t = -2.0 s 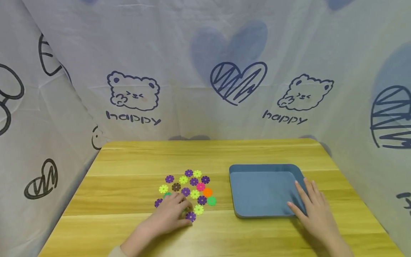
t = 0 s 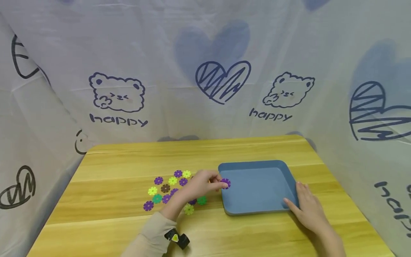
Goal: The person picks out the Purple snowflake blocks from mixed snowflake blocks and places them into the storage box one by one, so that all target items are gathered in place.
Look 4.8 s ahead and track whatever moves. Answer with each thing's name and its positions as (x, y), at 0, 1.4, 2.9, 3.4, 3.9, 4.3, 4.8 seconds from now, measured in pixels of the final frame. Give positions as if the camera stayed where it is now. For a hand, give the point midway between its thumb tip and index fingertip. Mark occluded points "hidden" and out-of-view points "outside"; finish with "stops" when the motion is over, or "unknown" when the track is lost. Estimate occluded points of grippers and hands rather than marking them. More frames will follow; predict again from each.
purple snowflake block: (225, 183) (274, 170) stops
left hand: (221, 184) (269, 168) (241, 174) (208, 175) (194, 190) (194, 196) (193, 194)

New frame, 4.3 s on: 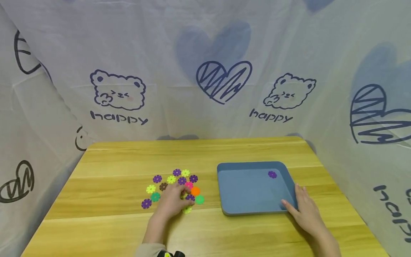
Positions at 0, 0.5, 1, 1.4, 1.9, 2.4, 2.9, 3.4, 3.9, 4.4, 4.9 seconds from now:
dark purple snowflake block: (190, 198) (190, 196) (194, 191) (208, 174) (240, 167) (256, 166) (259, 174) stops
left hand: (192, 195) (191, 193) (193, 185) (206, 169) (236, 161) (250, 161) (253, 169) (252, 172) (245, 172) (209, 172) (164, 176)

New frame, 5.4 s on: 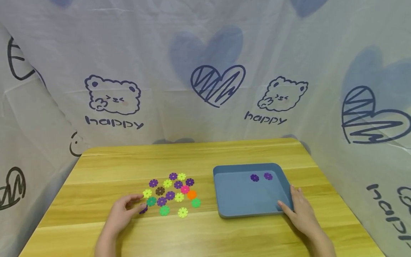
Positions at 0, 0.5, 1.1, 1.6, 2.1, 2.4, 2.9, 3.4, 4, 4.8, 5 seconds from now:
purple snowflake block: (144, 209) (142, 208) (143, 199) (178, 186) (214, 178) (233, 174) (242, 175) (241, 178) stops
left hand: (147, 196) (148, 203) (146, 194) (176, 184) (210, 173) (229, 169) (238, 171) (235, 173) (221, 168) (168, 186) (165, 191)

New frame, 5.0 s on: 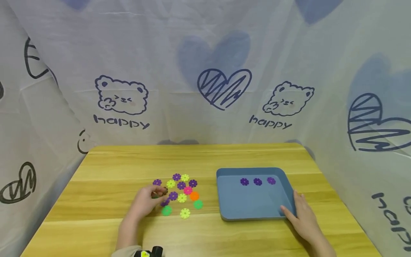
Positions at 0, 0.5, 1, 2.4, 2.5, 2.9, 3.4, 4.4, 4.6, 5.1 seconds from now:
purple snowflake block: (165, 202) (165, 200) (167, 197) (227, 180) (230, 178) (240, 178) (236, 181) stops
left hand: (168, 191) (169, 196) (171, 193) (224, 176) (227, 174) (236, 174) (232, 174) (217, 167) (207, 170) (182, 180)

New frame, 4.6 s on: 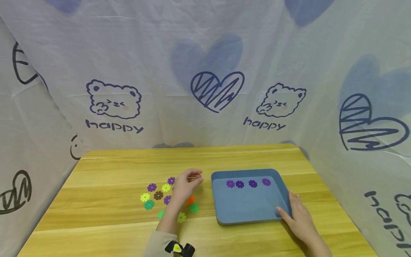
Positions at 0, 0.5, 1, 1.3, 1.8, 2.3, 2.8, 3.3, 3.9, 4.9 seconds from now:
purple snowflake block: (168, 200) (168, 200) (168, 200) (169, 199) (171, 198) (194, 190) (225, 188) (254, 187) (267, 190) (272, 194)
left hand: (202, 173) (177, 184) (170, 194) (172, 195) (173, 194) (192, 187) (221, 183) (249, 182) (260, 185) (253, 182)

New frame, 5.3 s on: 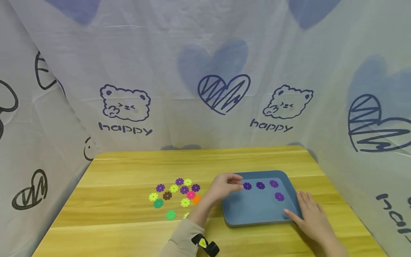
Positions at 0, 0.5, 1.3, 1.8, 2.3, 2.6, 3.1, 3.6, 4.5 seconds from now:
purple snowflake block: (184, 190) (184, 190) (184, 190) (185, 188) (190, 187) (204, 185) (234, 187) (262, 192) (270, 199)
left hand: (240, 180) (204, 176) (186, 184) (187, 184) (190, 184) (203, 182) (232, 184) (258, 188) (262, 191)

